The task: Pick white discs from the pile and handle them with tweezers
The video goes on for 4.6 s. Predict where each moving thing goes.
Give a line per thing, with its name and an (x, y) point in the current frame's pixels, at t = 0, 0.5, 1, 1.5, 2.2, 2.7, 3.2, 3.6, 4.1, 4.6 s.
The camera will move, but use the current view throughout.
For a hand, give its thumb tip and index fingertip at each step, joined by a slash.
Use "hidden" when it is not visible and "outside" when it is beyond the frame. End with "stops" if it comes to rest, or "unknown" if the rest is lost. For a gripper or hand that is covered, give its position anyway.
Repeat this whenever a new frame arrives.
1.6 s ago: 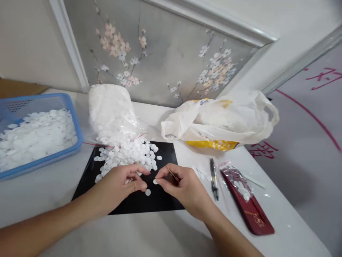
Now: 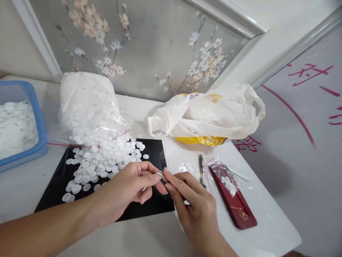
metal tweezers: (164, 181) (164, 182) (170, 181) (164, 182) (168, 180) (171, 180) (139, 196) (130, 191) (121, 195) (106, 185)
handful of white discs: hidden hidden hidden hidden hidden (85, 175) hidden hidden hidden (70, 198)
left hand: (163, 172)/(161, 179) (164, 173)/(163, 181) (164, 174)/(162, 181) (163, 174)/(162, 182) (163, 175)/(164, 179) (101, 165)/(108, 165) (99, 178)/(102, 183) (98, 201)/(99, 208) (94, 185)/(89, 197) (91, 163)/(86, 191)
right hand: (172, 185)/(161, 171) (173, 186)/(161, 172) (175, 184)/(164, 170) (172, 186)/(161, 172) (182, 176)/(171, 158) (161, 173)/(166, 185) (131, 204)/(132, 206) (125, 198)/(122, 201) (115, 200)/(110, 203) (85, 185)/(71, 195)

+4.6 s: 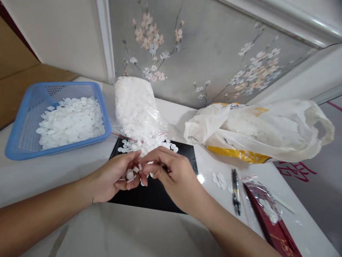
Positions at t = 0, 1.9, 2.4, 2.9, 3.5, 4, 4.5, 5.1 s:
metal tweezers: (165, 168) (177, 187) (181, 194) (169, 184) (177, 193) hidden hidden (189, 188)
handful of white discs: (132, 172) hidden hidden (143, 187) hidden hidden hidden (150, 196)
left hand: (146, 149)/(143, 170) (155, 181)/(153, 185) (157, 175)/(152, 175) (157, 164)/(153, 185) (142, 169)/(144, 174) (150, 161)/(156, 161) (143, 158)/(151, 162) (165, 175)/(164, 192)
right hand: (148, 164)/(140, 169) (169, 186)/(165, 187) (180, 195)/(174, 195) (161, 178)/(157, 179) (168, 190)/(161, 191) outside (104, 246)/(91, 254) (166, 187)/(168, 192)

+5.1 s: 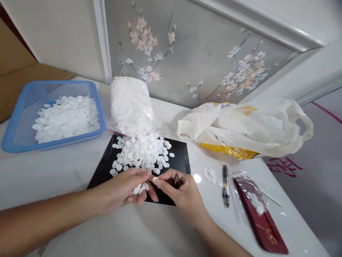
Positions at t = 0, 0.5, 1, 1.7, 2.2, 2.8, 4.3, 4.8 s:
metal tweezers: (177, 181) (180, 181) (172, 181) (179, 178) (173, 187) hidden (177, 178) (180, 177)
handful of white discs: (141, 188) (142, 186) (133, 179) (142, 178) (137, 180) (138, 186) (138, 179) (137, 174)
white disc: hidden hidden hidden (159, 187) (159, 189) (152, 185) hidden hidden
left hand: (155, 169)/(154, 185) (157, 166)/(158, 183) (148, 171)/(150, 176) (161, 176)/(156, 186) (154, 176)/(145, 181) (153, 174)/(157, 183) (155, 176)/(151, 177) (154, 177)/(153, 179)
right hand: (155, 179)/(158, 185) (164, 176)/(164, 184) (160, 181)/(159, 183) (161, 176)/(163, 180) (165, 188)/(161, 190) (168, 177)/(160, 177) (156, 180)/(160, 187) (163, 173)/(162, 175)

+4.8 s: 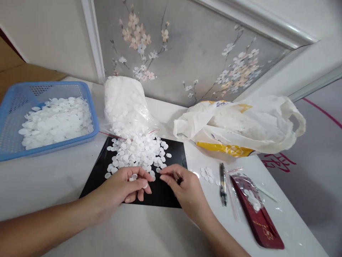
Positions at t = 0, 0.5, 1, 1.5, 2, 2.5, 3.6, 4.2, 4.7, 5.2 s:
metal tweezers: (178, 179) (173, 176) (175, 178) (175, 188) (178, 183) (180, 177) (187, 182) (230, 178) (213, 177) (202, 177)
handful of white discs: (133, 178) (132, 186) (136, 188) (134, 189) (133, 187) (133, 189) (138, 171) (183, 173) hidden hidden
white disc: hidden hidden hidden hidden hidden hidden (162, 179) (202, 176) (196, 172) (197, 174)
left hand: (150, 181)/(150, 182) (148, 166)/(145, 180) (152, 173)/(147, 180) (152, 172)/(152, 188) (151, 170)/(149, 185) (151, 170)/(151, 183) (155, 174)/(151, 175) (209, 175)/(206, 184) (200, 171)/(196, 176) (202, 171)/(198, 177)
right hand: (160, 175)/(159, 178) (153, 176)/(156, 179) (154, 177)/(155, 179) (156, 182)/(151, 184) (158, 178)/(159, 181) (162, 172)/(161, 174) (164, 178)/(166, 188) (221, 169)/(212, 176) (213, 180)/(209, 163) (207, 182)/(199, 169)

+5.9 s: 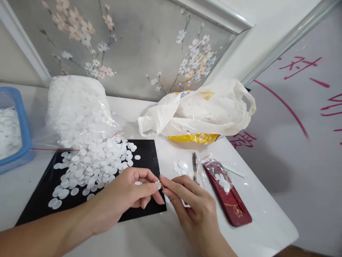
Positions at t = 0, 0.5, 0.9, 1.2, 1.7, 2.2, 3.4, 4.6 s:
metal tweezers: (163, 187) (163, 188) (174, 173) (181, 188) (125, 189) (124, 196) (143, 178) (141, 183)
left hand: (160, 186)/(162, 192) (161, 186)/(162, 194) (153, 183)/(156, 188) outside (41, 184)/(63, 185) (86, 203)/(87, 213) (109, 182)/(114, 180) (115, 192)/(118, 188)
right hand: (168, 189)/(157, 178) (169, 190)/(157, 180) (175, 179)/(170, 162) (168, 182)/(173, 194) (119, 187)/(114, 189) (115, 202)/(114, 209) (133, 174)/(130, 181) (123, 189)/(123, 190)

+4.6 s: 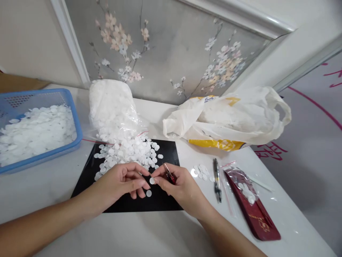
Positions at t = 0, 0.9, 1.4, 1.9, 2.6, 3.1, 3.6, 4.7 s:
metal tweezers: (170, 175) (169, 174) (171, 173) (171, 171) (185, 165) (160, 170) (160, 172) (160, 174)
white disc: hidden hidden hidden (153, 175) (161, 172) (154, 168) (156, 171) (157, 172)
left hand: (149, 179)/(149, 177) (151, 176)/(144, 184) (144, 176)/(148, 173) (143, 178)/(151, 167) (165, 170)/(163, 171) (158, 167)/(160, 167) (159, 170)/(160, 170) (160, 172)/(160, 174)
right hand: (154, 178)/(154, 180) (154, 172)/(157, 183) (153, 173)/(158, 181) (155, 171)/(159, 179) (176, 160)/(171, 166) (168, 175)/(159, 158) (167, 178)/(157, 163) (167, 180)/(157, 166)

